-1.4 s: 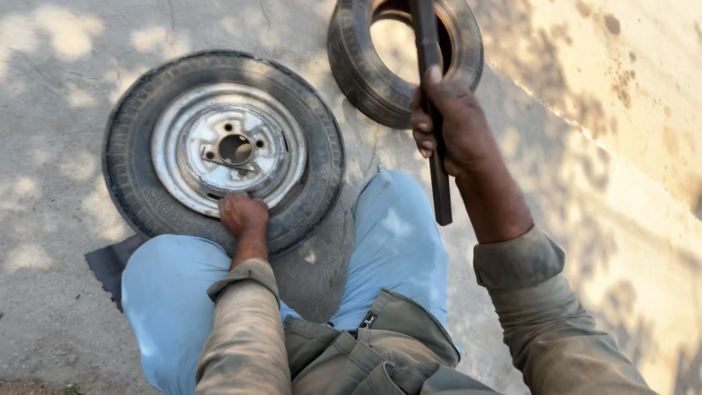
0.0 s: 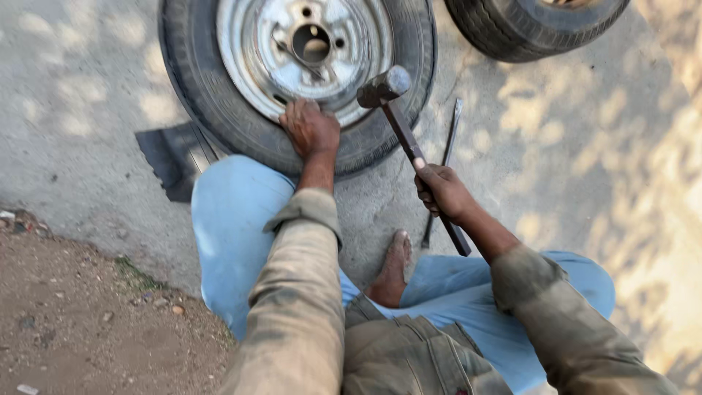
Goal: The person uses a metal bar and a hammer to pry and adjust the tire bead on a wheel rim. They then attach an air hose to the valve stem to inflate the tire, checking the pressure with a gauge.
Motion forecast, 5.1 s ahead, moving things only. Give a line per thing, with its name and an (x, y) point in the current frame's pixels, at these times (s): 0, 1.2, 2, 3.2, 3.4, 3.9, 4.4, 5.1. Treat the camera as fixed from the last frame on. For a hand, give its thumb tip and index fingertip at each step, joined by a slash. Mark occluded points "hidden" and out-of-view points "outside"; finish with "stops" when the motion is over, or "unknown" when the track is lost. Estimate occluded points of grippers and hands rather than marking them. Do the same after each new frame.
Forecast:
metal-handled hammer: (410, 146) (450, 134) (439, 158) stops
long metal pry bar: (448, 156) (448, 156) (435, 174) (105, 310) (101, 301) (91, 276) (59, 303) (71, 307)
left hand: (324, 109)/(314, 107) (323, 112)/(318, 111) (216, 104)/(182, 138) (178, 249)/(165, 272) (183, 235)/(170, 268) (176, 219)/(166, 230) (198, 218)/(181, 230) (204, 224)/(186, 234)
right hand: (419, 161)/(424, 188) (431, 145)/(442, 145) (437, 180)/(441, 185) (286, 134)/(297, 107) (288, 138)/(298, 108) (303, 131)/(310, 101) (324, 117)/(323, 91) (347, 118)/(340, 109)

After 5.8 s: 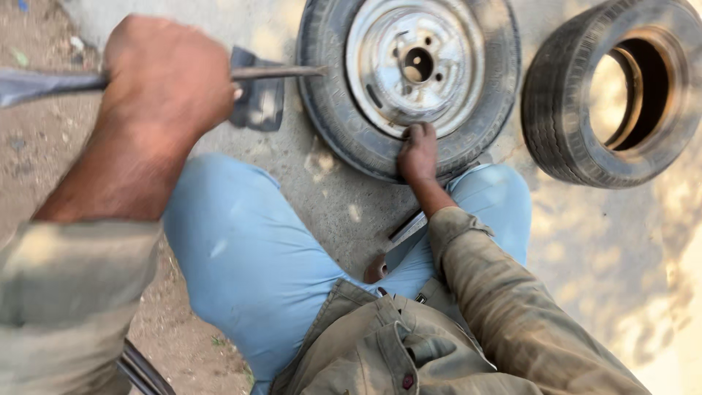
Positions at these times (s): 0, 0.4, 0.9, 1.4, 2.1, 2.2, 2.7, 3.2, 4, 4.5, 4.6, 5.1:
long metal pry bar: (154, 79) outside (468, 134) (666, 117) (615, 135) (606, 128) (512, 141) (499, 140) (495, 159) hidden hidden hidden
thin L-shaped valve tool: (391, 60) (391, 60) (391, 60) (391, 60) (391, 60) (391, 60) (391, 60) (391, 60) (391, 60) (391, 60) (391, 60) (378, 47)
left hand: (222, 93)/(195, 89) (375, 39)/(359, 69) (428, 151)/(416, 137) (364, 180)/(372, 110) (397, 172)/(408, 112) (395, 173)/(406, 111) (378, 110)/(372, 104) (378, 91)/(370, 97) (391, 113)/(380, 107) (370, 127)/(362, 123) (369, 128)/(361, 124) (369, 107)/(363, 104)
right hand: (409, 138)/(407, 133) (398, 116)/(399, 108) (467, 114)/(455, 122) (649, 95)/(608, 122) (560, 105)/(544, 131) (561, 107)/(546, 129) (495, 143)/(502, 151) (496, 142)/(499, 149) (436, 127)/(488, 117) (453, 101)/(453, 101) (431, 86)/(432, 84) (383, 57)/(384, 58)

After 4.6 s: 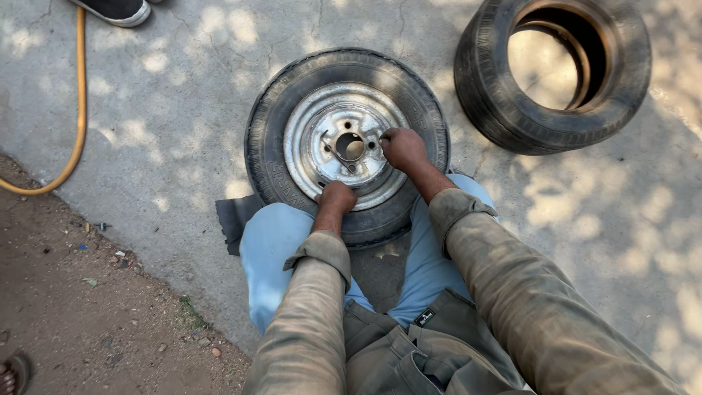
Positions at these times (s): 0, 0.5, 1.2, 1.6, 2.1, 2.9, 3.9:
thin L-shaped valve tool: (335, 155) (325, 133) (358, 176) stops
left hand: (349, 194)/(343, 192) (333, 181)/(329, 180) (340, 184)/(336, 182) (340, 192)/(341, 187) (342, 192)/(337, 191) (340, 182)/(342, 184) (342, 189)/(345, 188)
right hand: (381, 141)/(382, 138) (332, 136)/(335, 136) (363, 164)/(362, 155) (363, 162)/(363, 152) (357, 164)/(361, 166) (349, 165)/(359, 176) (353, 159)/(364, 175)

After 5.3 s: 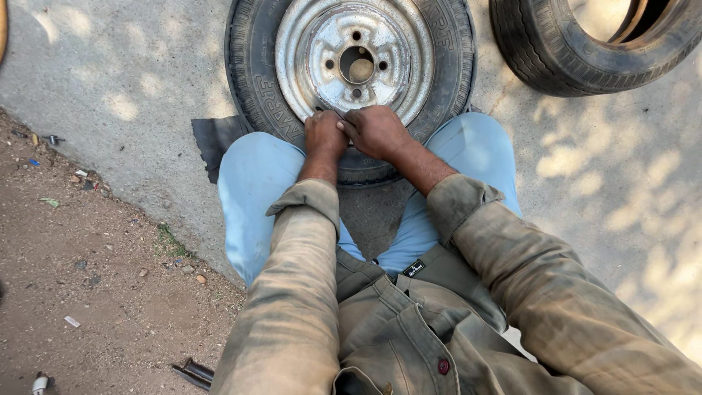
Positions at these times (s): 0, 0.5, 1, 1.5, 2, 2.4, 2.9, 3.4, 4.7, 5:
thin L-shaped valve tool: (338, 114) (348, 124) (374, 129) (370, 115) (345, 128) (355, 126) (344, 108) (363, 106) (365, 85) (368, 84)
left hand: (340, 125)/(344, 125) (305, 78)/(309, 79) (307, 85)/(305, 88) (326, 86)/(327, 91) (314, 85)/(316, 83) (162, 81)/(150, 71) (132, 144)/(131, 142) (171, 119)/(169, 109) (339, 118)/(338, 119) (347, 116)/(337, 121)
right hand: (342, 125)/(353, 127) (351, 133)/(358, 133) (373, 123)/(377, 125) (369, 109)/(376, 117) (351, 124)/(358, 124) (362, 108)/(367, 110) (350, 92)/(355, 96) (360, 96)/(366, 108) (376, 56)/(375, 68) (379, 56)/(377, 67)

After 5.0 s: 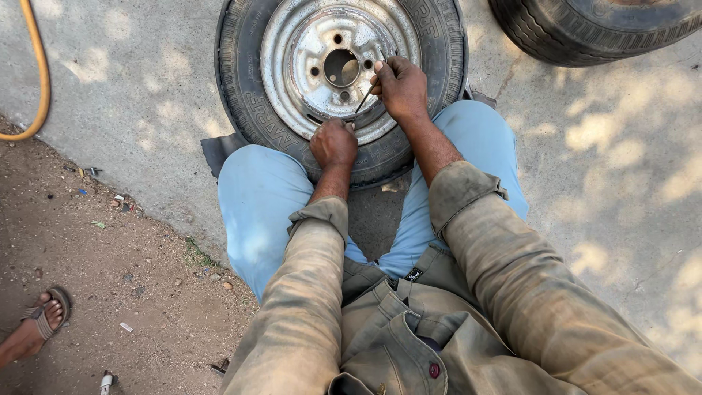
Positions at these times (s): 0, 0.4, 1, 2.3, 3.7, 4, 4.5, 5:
thin L-shaped valve tool: (369, 92) (368, 93) (367, 99) (355, 113) (354, 111) stops
left hand: (351, 125)/(342, 131) (353, 125)/(341, 128) (346, 130)/(342, 133) (348, 141)/(353, 131) (356, 125)/(355, 126) stops
right hand: (377, 64)/(377, 74) (377, 63)/(377, 74) (372, 71)/(373, 81) (351, 101)/(354, 102) (348, 109)/(354, 114) (347, 109)/(346, 106) (350, 110)/(353, 110) (348, 114)/(354, 115)

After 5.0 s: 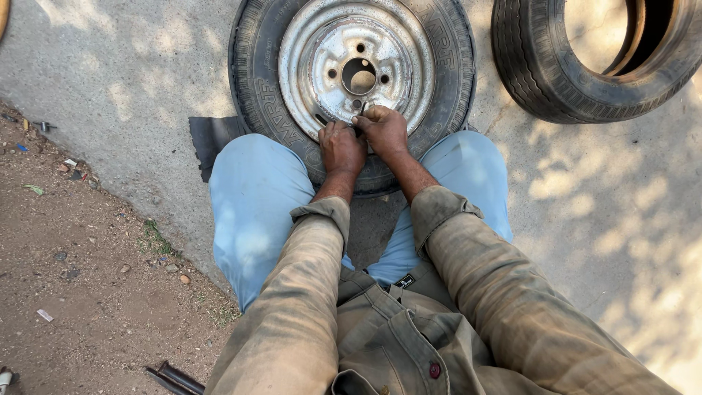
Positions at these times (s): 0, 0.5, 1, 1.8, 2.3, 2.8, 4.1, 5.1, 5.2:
thin L-shaped valve tool: (361, 115) (363, 116) (361, 121) (376, 97) (386, 109) (389, 127) (370, 126) hidden hidden
left hand: (360, 135)/(354, 138) (356, 138)/(354, 139) (358, 139)/(355, 137) (360, 139)/(353, 138) (360, 140)/(354, 138) (349, 147)/(357, 140) (352, 150)/(358, 142) (359, 127)/(360, 135) (359, 126)/(360, 135)
right hand: (355, 120)/(361, 123) (357, 122)/(361, 125) (359, 111)/(362, 113) (403, 75)/(399, 82) (413, 104)/(407, 103) (399, 123)/(395, 121) (376, 134)/(382, 136) (384, 113)/(360, 139) (384, 113)/(360, 138)

